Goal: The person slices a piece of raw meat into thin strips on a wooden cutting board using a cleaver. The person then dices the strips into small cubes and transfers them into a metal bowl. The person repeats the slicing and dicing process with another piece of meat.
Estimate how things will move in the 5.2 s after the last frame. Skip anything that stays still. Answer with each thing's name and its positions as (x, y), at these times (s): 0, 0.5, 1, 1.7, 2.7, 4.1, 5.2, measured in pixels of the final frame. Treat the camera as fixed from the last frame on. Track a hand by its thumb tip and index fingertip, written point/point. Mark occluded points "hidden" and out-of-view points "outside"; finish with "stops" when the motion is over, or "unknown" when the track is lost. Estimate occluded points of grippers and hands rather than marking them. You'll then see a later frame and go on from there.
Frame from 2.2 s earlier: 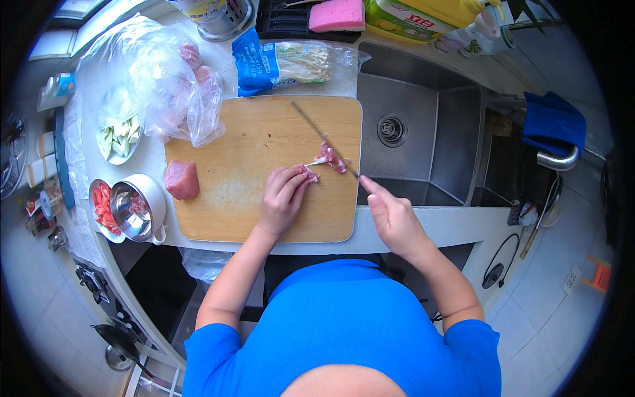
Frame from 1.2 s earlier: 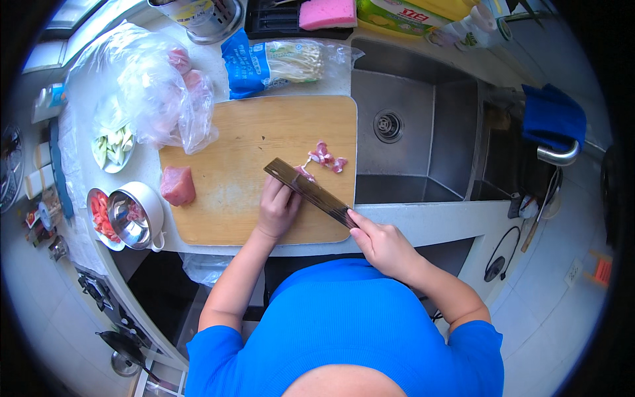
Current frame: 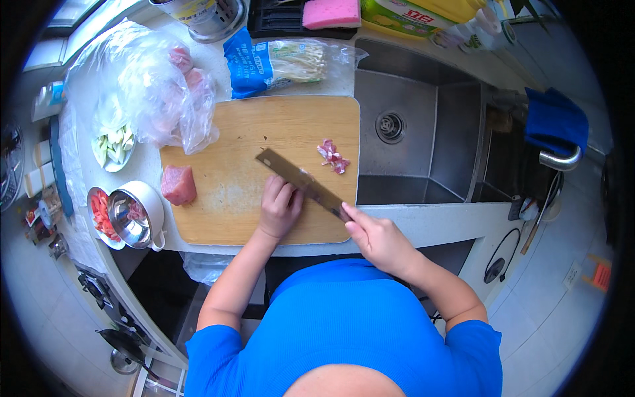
steel cleaver with black handle: (305, 184) (263, 170) (278, 172) (309, 159) (273, 168) (305, 177) (305, 182)
right hand: (348, 224)/(346, 203) (310, 207)/(312, 183) (313, 207)/(316, 186) (344, 210)/(343, 189) (314, 205)/(316, 187) (346, 219)/(345, 198) (348, 224)/(344, 204)

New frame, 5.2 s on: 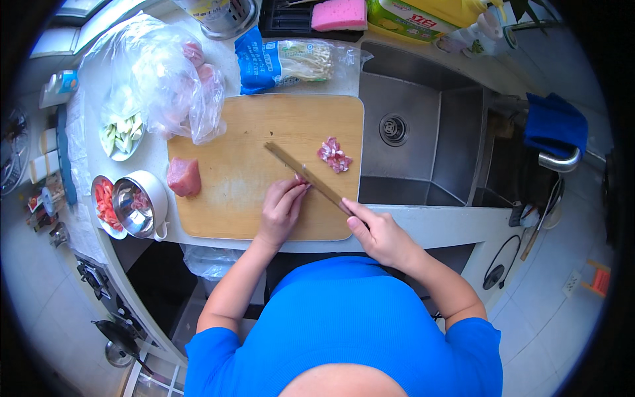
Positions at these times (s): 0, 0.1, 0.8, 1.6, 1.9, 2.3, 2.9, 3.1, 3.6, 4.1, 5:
steel cleaver with black handle: (309, 178) (309, 192) (298, 181) (287, 180) (306, 171) (312, 195) (312, 166) (313, 160) (308, 186) (316, 191) (305, 181)
left hand: (301, 193)/(302, 186) (300, 191)/(302, 181) (302, 188)/(305, 178) (302, 192)/(306, 180) (303, 189)/(304, 181) (301, 194)/(305, 184) (305, 190)/(307, 180) (303, 186)/(305, 176) (299, 194)/(304, 183) (298, 190)/(303, 180) (300, 188)/(308, 173)
right hand: (349, 220)/(346, 201) (348, 229)/(348, 210) (331, 211)/(332, 196) (323, 210)/(326, 190) (341, 203)/(340, 189) (351, 230)/(351, 210) (344, 204)/(342, 188) (354, 205)/(348, 192) (347, 224)/(347, 205) (356, 222)/(358, 203) (333, 212)/(337, 190)

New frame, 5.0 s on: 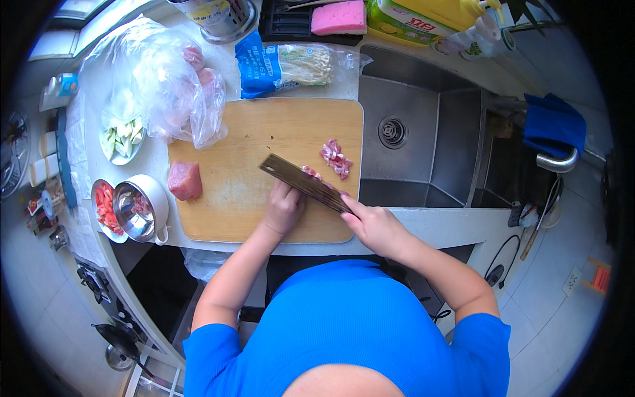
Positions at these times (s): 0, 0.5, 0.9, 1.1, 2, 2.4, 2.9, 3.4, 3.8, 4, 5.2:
steel cleaver with black handle: (307, 185) (319, 152) (331, 161) (319, 175) (319, 181) (276, 141) (277, 139) (316, 173) (302, 164) (268, 137) (319, 167)
small fatty piece of raw meat: (310, 173) (310, 176) (312, 168) (312, 166) (312, 162) (307, 157) (305, 158) (308, 167) (308, 166) (300, 157) (301, 173)
left hand: (301, 191)/(308, 176) (303, 185)/(308, 173) (298, 188)/(306, 178) (304, 184)/(310, 172) stops
right hand: (334, 215)/(338, 193) (351, 188)/(345, 181) (366, 205)/(359, 195) (359, 215)/(355, 199) (358, 217)/(360, 198) (319, 180)/(316, 164) (317, 178)/(317, 168) (355, 212)/(350, 201) (336, 199)/(334, 189) (311, 178)/(310, 164) (348, 210)/(344, 204)

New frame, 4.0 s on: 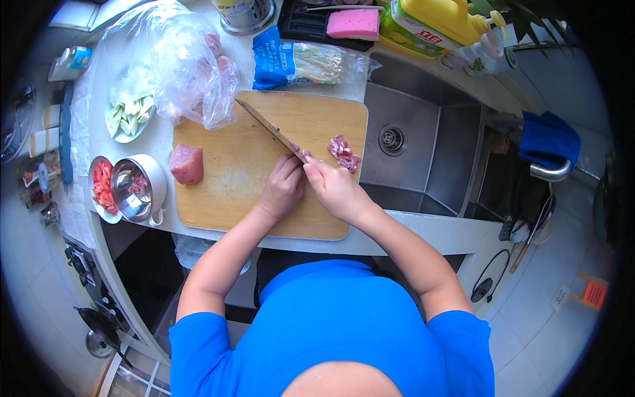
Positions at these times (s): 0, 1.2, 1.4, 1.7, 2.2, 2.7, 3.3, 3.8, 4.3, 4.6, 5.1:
steel cleaver with black handle: (272, 130) (319, 163) (305, 173) (312, 169) (345, 152) (324, 162) (315, 155) (327, 158) (306, 159) (332, 159) (318, 165)
small fatty piece of raw meat: (301, 153) (300, 168) (298, 168) (300, 165) (324, 163) (323, 164) (321, 164) (316, 161) (302, 159) (293, 158) (298, 167)
left hand: (301, 172)/(305, 164) (300, 176)/(299, 170) (297, 176)/(296, 171) (298, 174)/(298, 168) (318, 169)/(319, 162) (312, 175)/(320, 164) (310, 172)/(315, 165) (309, 169)/(308, 163) (311, 168)/(305, 164) (296, 160)/(292, 160) (286, 160)/(284, 158)
right hand: (311, 172)/(309, 160) (344, 205)/(340, 201) (338, 210)/(335, 201) (342, 210)/(338, 200) (369, 201)/(357, 194) (342, 203)/(340, 192) (340, 197)/(337, 188) (350, 200)/(345, 194) (332, 199)/(332, 189) (352, 201)/(347, 195) (345, 206)/(337, 202)

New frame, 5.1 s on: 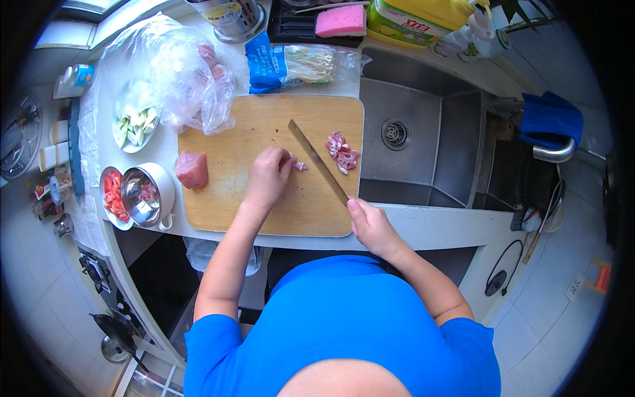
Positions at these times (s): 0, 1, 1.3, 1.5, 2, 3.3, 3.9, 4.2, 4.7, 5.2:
steel cleaver with black handle: (319, 163) (327, 169) (327, 183) (325, 186) (337, 185) (360, 173) (223, 198) (177, 204) (290, 158) (339, 151)
pile of diced raw meat: (342, 152) (342, 152) (342, 152) (343, 151) (342, 149) (332, 182) (198, 195) (152, 200) (149, 200) (146, 199)
thick chunk of pink raw meat: (192, 170) (192, 170) (192, 170) (192, 170) (192, 170) (192, 170) (192, 170) (192, 170) (192, 170) (204, 163)
left hand: (289, 160)/(287, 158) (318, 186)/(348, 176) (338, 187)/(367, 174) (341, 182)/(357, 174) (317, 159)/(330, 156) (321, 163)/(324, 152) (204, 178)/(198, 172) (137, 183)/(136, 179) (156, 191)/(152, 180) (218, 158)/(200, 150)
right hand: (347, 202)/(341, 199) (367, 205)/(363, 181) (369, 209)/(362, 194) (369, 210)/(363, 195) (384, 212)/(377, 194) (371, 211)/(371, 214) (258, 227)/(265, 226) (216, 225)/(221, 224) (336, 209)/(341, 206) (357, 201)/(361, 182)

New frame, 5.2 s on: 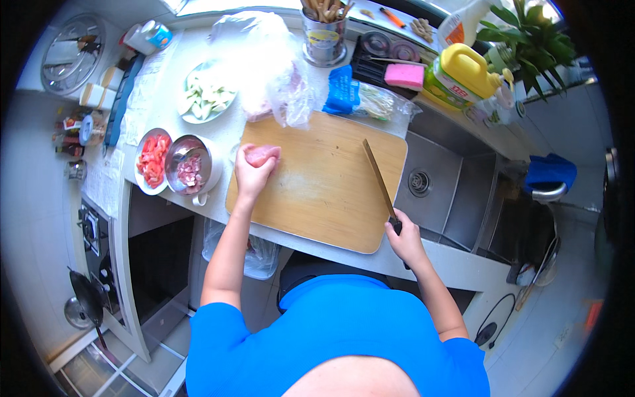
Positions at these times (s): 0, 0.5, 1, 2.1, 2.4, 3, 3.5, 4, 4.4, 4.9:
steel cleaver with black handle: (380, 180) (381, 181) (393, 180) (340, 159) (367, 201) (365, 200) (349, 156) (361, 189) (334, 156) (361, 193)
thick chunk of pink raw meat: (262, 156) (368, 187) (360, 187) (357, 184) (359, 187) (360, 193) (356, 187) (350, 188) stops
flat slice of pink raw meat: hidden hidden hidden hidden hidden hidden (375, 157) (388, 150) stops
left hand: (276, 157)/(258, 146) (365, 189)/(358, 177) (354, 203)/(356, 191) (354, 202)/(355, 196) (356, 200)/(357, 194) (355, 202)/(356, 197) (353, 205)/(354, 196) (351, 203)/(352, 192) (351, 206)/(352, 194) (343, 200)/(339, 193)
right hand: (387, 224)/(392, 210) (384, 225)/(386, 209) (393, 227)/(399, 210) (365, 203)/(366, 200) (388, 233)/(387, 228) (385, 231)/(384, 223) (369, 186)/(364, 193) (386, 222)/(383, 217) (358, 191)/(358, 189) (386, 231)/(381, 228)

